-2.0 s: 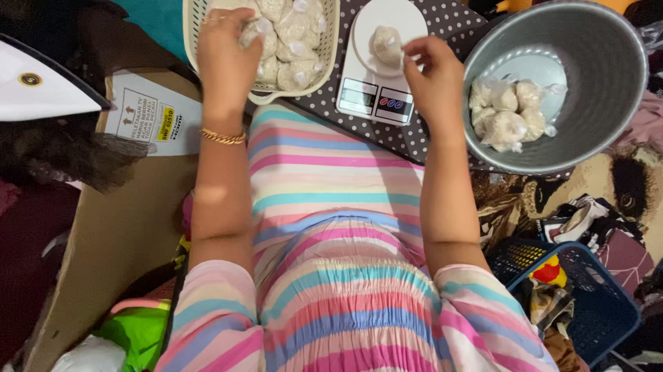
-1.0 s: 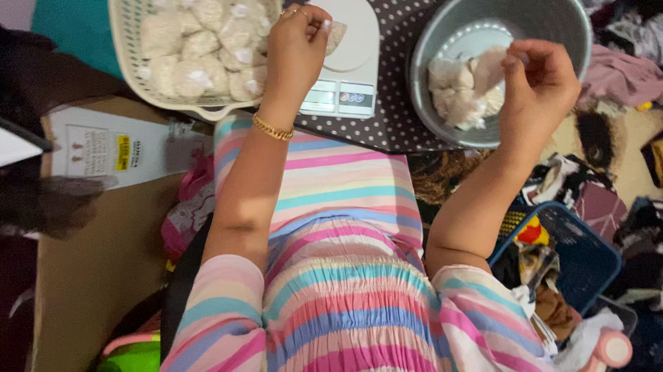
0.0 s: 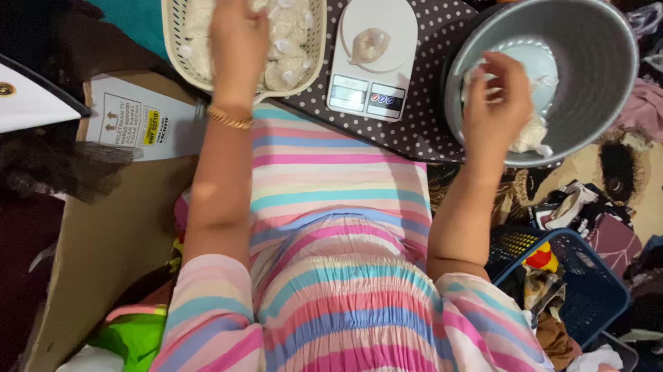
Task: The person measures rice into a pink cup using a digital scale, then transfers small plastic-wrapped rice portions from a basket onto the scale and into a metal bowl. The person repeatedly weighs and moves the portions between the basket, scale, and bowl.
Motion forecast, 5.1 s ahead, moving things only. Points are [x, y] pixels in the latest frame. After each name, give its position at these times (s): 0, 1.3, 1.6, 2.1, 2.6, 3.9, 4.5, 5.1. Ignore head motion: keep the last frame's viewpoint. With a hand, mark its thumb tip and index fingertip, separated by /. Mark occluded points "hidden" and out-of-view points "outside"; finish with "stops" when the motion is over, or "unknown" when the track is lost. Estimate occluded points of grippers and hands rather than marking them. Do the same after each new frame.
small plastic-wrapped rice portion: [370, 45] [518, 77] hidden hidden hidden hidden hidden hidden
small plastic-wrapped rice portion: hidden [371, 22] [369, 33] [369, 33] [369, 33] [522, 104] hidden hidden
small plastic-wrapped rice portion: hidden hidden hidden hidden [297, 1] [380, 37] stops
left hand: [263, 14]/[252, 8] [375, 6]/outside [342, 4]/outside outside outside [360, 10]/outside [271, 58]/[276, 34] [264, 13]/[258, 4]
right hand: [480, 69]/[484, 54] [543, 80]/[547, 70] [539, 105]/[546, 97] [520, 78]/[521, 72] [505, 78]/[506, 72] [540, 101]/[546, 97] [514, 81]/[516, 76] [388, 55]/[395, 29]

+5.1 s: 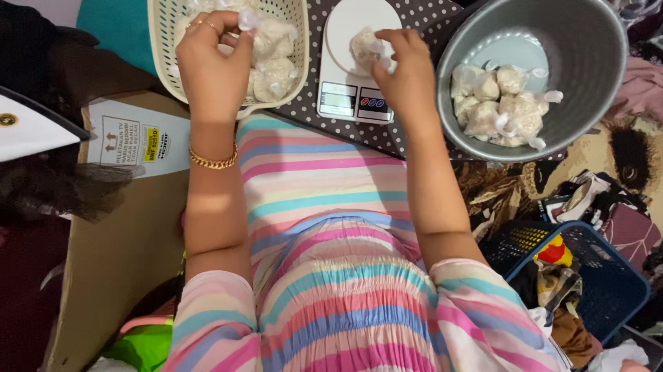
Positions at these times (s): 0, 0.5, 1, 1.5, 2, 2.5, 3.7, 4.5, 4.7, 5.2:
small plastic-wrapped rice portion: [367, 49] [417, 72] [495, 101] hidden hidden hidden hidden hidden hidden hidden
small plastic-wrapped rice portion: [245, 31] [350, 30] [366, 49] [366, 49] [366, 49] [371, 61] hidden hidden hidden hidden
small plastic-wrapped rice portion: hidden hidden hidden hidden [259, 81] [314, 49] [366, 42] [354, 47] [357, 54] [521, 71]
small plastic-wrapped rice portion: hidden hidden hidden hidden hidden hidden hidden [223, 76] [226, 68] [268, 28]
left hand: [249, 34]/[243, 26] [337, 25]/[331, 18] [321, 23]/[324, 8] [272, 84]/[260, 69] [268, 78]/[268, 75] [300, 42]/[297, 32] [230, 61]/[223, 47] [218, 85]/[220, 75] [230, 77]/[225, 57] [277, 27]/[274, 17]
right hand: [376, 63]/[380, 37] [442, 60]/[441, 55] [542, 86]/[548, 82] [499, 79]/[501, 75] [432, 72]/[433, 62] [393, 60]/[388, 53] [467, 54]/[469, 46] [373, 40]/[370, 33] [377, 43]/[375, 38] [544, 65]/[552, 59]

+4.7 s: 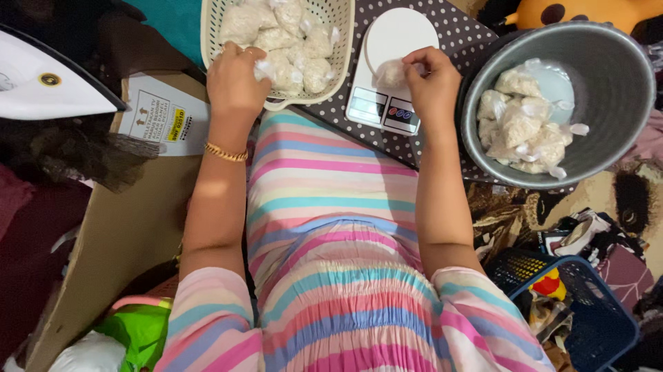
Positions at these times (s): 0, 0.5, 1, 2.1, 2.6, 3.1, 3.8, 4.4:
small plastic-wrapped rice portion: [391, 74] [545, 114] hidden hidden hidden hidden hidden hidden
small plastic-wrapped rice portion: [261, 69] [314, 39] [395, 56] [395, 49] [379, 59] [518, 86] [540, 81] [540, 81]
small plastic-wrapped rice portion: hidden hidden hidden hidden hidden [400, 50] [404, 65] [404, 65]
left hand: [263, 78]/[261, 58] [321, 38]/[320, 29] [390, 62]/[395, 28] [225, 49]/[223, 46] [235, 39]/[237, 36] [382, 33]/[385, 37] [314, 37]/[314, 13] [278, 10]/[264, 12]
right hand: [410, 66]/[409, 62] [565, 110]/[574, 107] [545, 106]/[553, 103] [436, 25]/[440, 15] [393, 57]/[392, 46] [537, 85]/[541, 84] [562, 122]/[571, 113] [554, 133]/[559, 124]

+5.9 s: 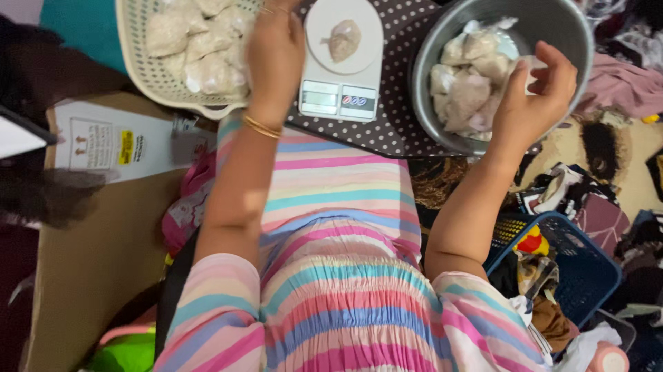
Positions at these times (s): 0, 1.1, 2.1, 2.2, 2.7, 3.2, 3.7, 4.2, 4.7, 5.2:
small plastic-wrapped rice portion: [344, 40] [337, 57] hidden hidden hidden hidden hidden hidden hidden hidden
small plastic-wrapped rice portion: hidden hidden [340, 47] [340, 47] [331, 35] [429, 64] hidden hidden hidden hidden
small plastic-wrapped rice portion: hidden hidden hidden hidden [178, 10] [336, 36] [344, 45] [335, 40] [329, 52] [520, 36]
left hand: [292, 24]/[295, 7] [166, 57]/[173, 49] [256, 31]/[243, 2] [216, 21]/outside [179, 15]/[180, 10] [323, 17]/[323, 11] [289, 2]/[280, 5] [217, 29]/[201, 21] [205, 27]/[205, 23] outside
right hand: [524, 65]/[539, 48] [349, 47]/[350, 40] [453, 54]/[460, 52] [401, 53]/[409, 37] [337, 49]/[329, 24] [453, 63]/[451, 56] [503, 85]/[508, 70] [351, 41]/[351, 13] [340, 42]/[337, 34] [551, 25]/[560, 22]

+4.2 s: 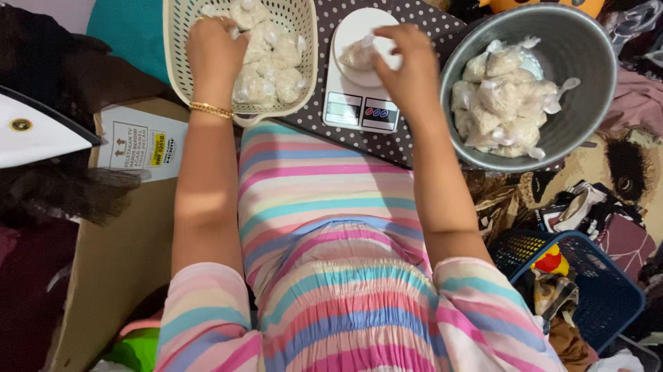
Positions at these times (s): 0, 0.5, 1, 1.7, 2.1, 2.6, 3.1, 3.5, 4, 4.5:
small plastic-wrapped rice portion: [359, 54] [352, 64] [543, 59] [556, 74] [564, 83] stops
small plastic-wrapped rice portion: hidden hidden [321, 13] [366, 55] [366, 55] [361, 75] [513, 67] [523, 68] [535, 68] [535, 68]
small plastic-wrapped rice portion: [249, 11] [249, 11] [249, 11] [249, 11] [249, 11] [260, 20] [369, 16] [372, 57] [372, 57] [364, 69]
left hand: [246, 38]/[233, 30] [235, 36]/[236, 32] outside/[288, 3] [301, 24]/[307, 4] [215, 19]/[212, 0] [245, 19]/[251, 13] [355, 12]/[357, 5] [359, 37]/[365, 15] [243, 65]/[240, 52] [243, 86]/[243, 81]
right hand: [376, 56]/[378, 31] [364, 55]/[361, 48] [576, 50]/[584, 48] [526, 69]/[537, 58] [381, 44]/[384, 21] [369, 67]/[369, 62] [536, 69]/[540, 68] [556, 75]/[571, 62] [397, 59]/[402, 36] [379, 69]/[378, 60]

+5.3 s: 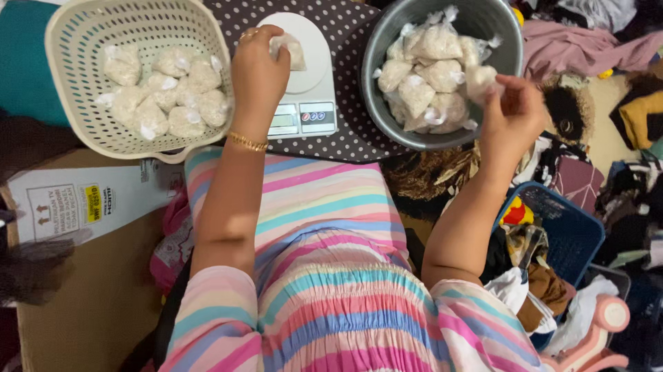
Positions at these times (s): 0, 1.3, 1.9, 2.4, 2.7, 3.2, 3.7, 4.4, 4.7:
small plastic-wrapped rice portion: [481, 84] [482, 104] stops
small plastic-wrapped rice portion: [291, 54] [283, 70] [459, 75] [465, 79] [468, 82] [468, 82] [468, 82] hidden hidden
small plastic-wrapped rice portion: [151, 119] [156, 93] [307, 48] [291, 61] [291, 61] [287, 70] [355, 79] hidden hidden
small plastic-wrapped rice portion: [125, 103] [125, 103] [125, 103] hidden hidden hidden [195, 58] [297, 63] [297, 63]
left hand: [282, 46]/[278, 35] [161, 97]/[158, 92] [303, 53]/[301, 46] [156, 67]/[149, 50] [142, 97]/[142, 81] [155, 104]/[144, 92] [197, 83]/[187, 59] [228, 61]/[224, 36] [220, 119]/[208, 96]
right hand: [495, 86]/[503, 80] [289, 76]/[290, 60] [476, 73]/[485, 73] [453, 63]/[462, 54] [351, 49]/[355, 35] [302, 73]/[290, 58] [371, 74]/[379, 73] [482, 51]/[497, 34] [383, 50]/[388, 32]

